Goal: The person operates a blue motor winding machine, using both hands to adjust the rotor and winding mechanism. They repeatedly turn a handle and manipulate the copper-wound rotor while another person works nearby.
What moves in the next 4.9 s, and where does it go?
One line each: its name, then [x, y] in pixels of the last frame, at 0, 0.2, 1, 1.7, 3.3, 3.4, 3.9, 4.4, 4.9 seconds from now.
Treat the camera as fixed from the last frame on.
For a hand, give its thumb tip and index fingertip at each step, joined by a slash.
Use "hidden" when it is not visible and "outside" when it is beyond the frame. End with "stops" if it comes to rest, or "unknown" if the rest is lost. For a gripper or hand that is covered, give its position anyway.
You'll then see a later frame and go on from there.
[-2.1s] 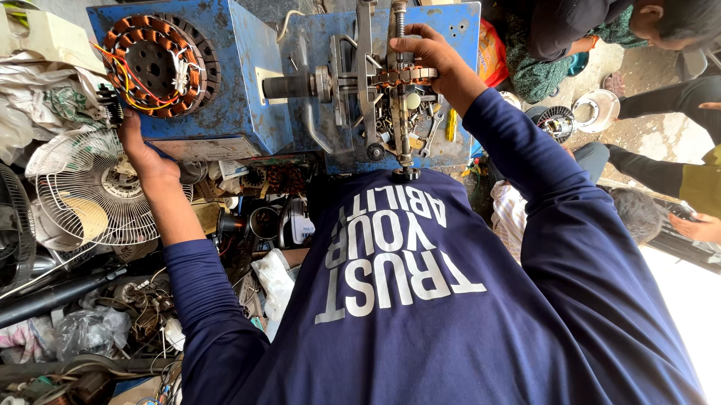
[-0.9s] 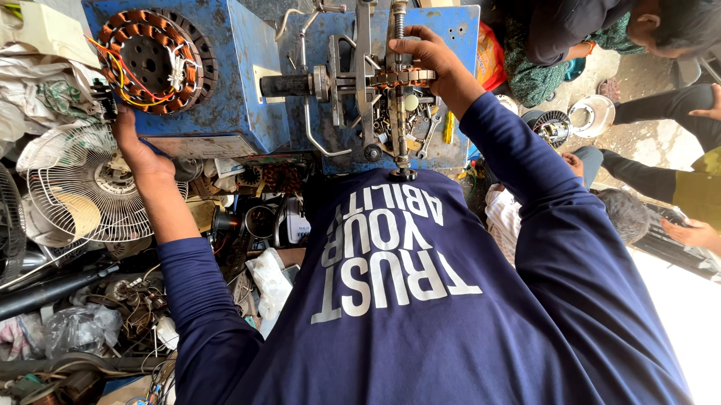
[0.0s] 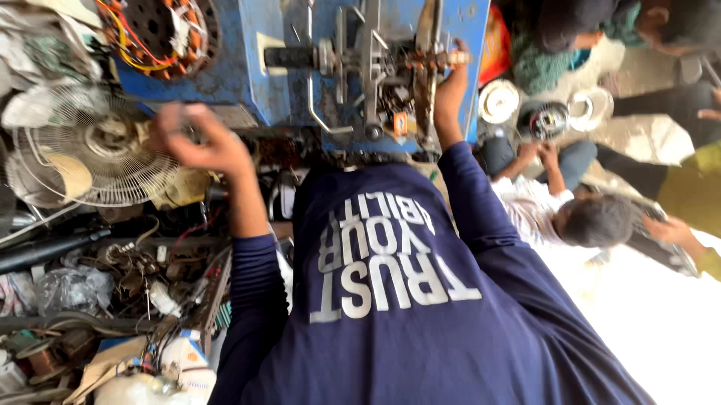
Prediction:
small copper-wound rotor: [437, 58] [428, 63] [441, 66] [436, 64] [420, 57] [418, 56] [403, 67] [409, 69] [424, 67]
left hand: [186, 109]/[173, 103] [317, 84]/[317, 75] [436, 50]/[419, 37] [414, 107]/[419, 108] unknown
right hand: [418, 67]/[456, 34] [422, 92]/[450, 53] [457, 76]/[458, 53] [454, 60]/[456, 58] [429, 52]/[445, 50] [427, 49]/[442, 46] [418, 61]/[406, 58] [422, 54]/[412, 56] [444, 14]/[429, 36]

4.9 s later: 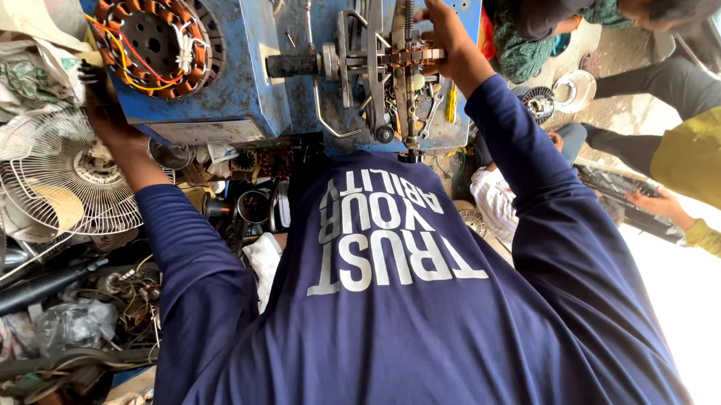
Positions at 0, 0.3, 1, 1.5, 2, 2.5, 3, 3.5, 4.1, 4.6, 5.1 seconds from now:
left hand: [85, 88]/[97, 63] [83, 109]/[90, 113] [310, 133]/[326, 128] [301, 151]/[299, 152] [333, 103]/[323, 105] [300, 120]/[310, 121] [326, 113]/[324, 114] [297, 138]/[287, 131] [302, 140]/[300, 136] [109, 129]/[99, 119] [111, 89]/[115, 68]
right hand: [429, 1]/[416, 25] [416, 9]/[412, 20] [402, 36]/[411, 13] [398, 33]/[408, 2] [399, 34]/[406, 6] [398, 34]/[406, 5] [397, 33]/[403, 5] [393, 34]/[396, 16] [395, 35]/[396, 31] [396, 37]/[401, 9] [396, 37]/[404, 2]

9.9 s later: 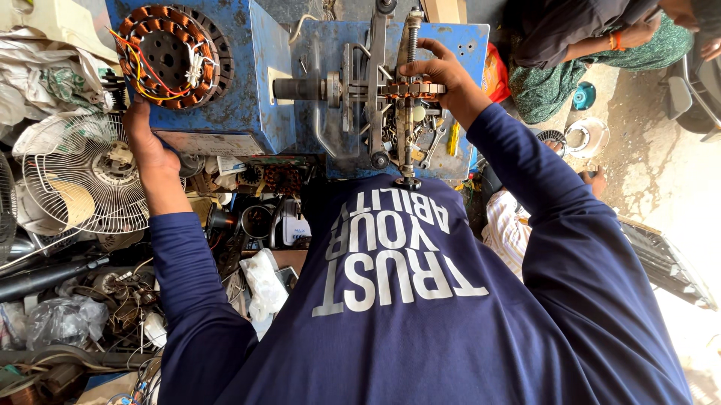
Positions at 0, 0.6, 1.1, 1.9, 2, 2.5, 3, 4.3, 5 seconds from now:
small copper-wound rotor: [413, 89] [408, 97] [403, 100] stops
left hand: [139, 101]/[153, 88] [131, 118]/[138, 103] [133, 114]/[135, 91] [135, 116]/[136, 92] [133, 115]/[136, 92] [131, 111]/[133, 91] [130, 110]/[133, 92] [127, 110]/[132, 91] [129, 119]/[133, 96]
right hand: [404, 72]/[411, 43] [398, 81]/[402, 52] stops

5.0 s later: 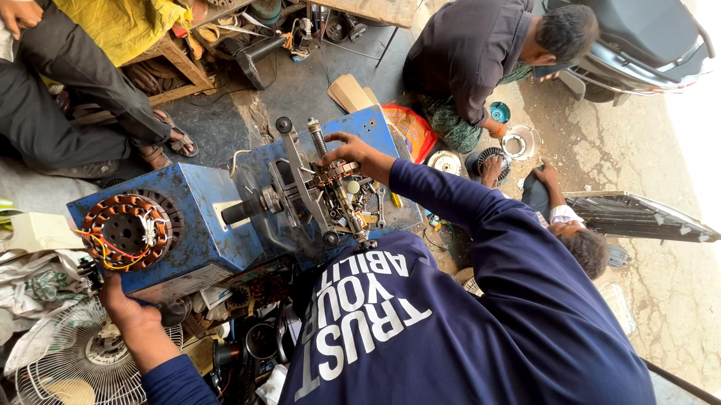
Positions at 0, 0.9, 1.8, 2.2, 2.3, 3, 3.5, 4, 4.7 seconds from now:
left hand: [115, 279]/[118, 260] [122, 264]/[125, 251] [125, 263]/[131, 247] stops

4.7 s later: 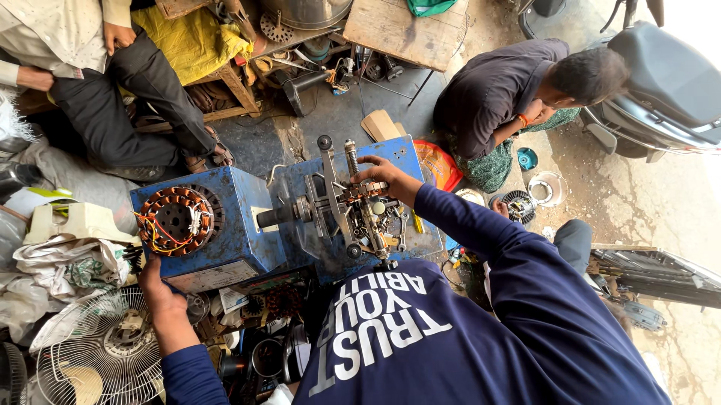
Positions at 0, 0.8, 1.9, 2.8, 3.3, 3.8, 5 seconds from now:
small copper-wound rotor: [367, 191] [364, 176] [386, 175] [390, 184] [389, 184] [390, 188] [395, 178]
left hand: [156, 258]/[159, 242] [148, 253]/[149, 241] [353, 177]/[359, 163] [363, 170]/[361, 174] [369, 167]/[368, 175] [374, 169]/[368, 169] [352, 149]/[349, 151]
right hand: [356, 182]/[356, 162] [379, 168]/[386, 153] [391, 190]/[399, 167] [405, 182]/[405, 172] [400, 193]/[398, 194] [396, 195]/[394, 196] [413, 172]/[410, 166]

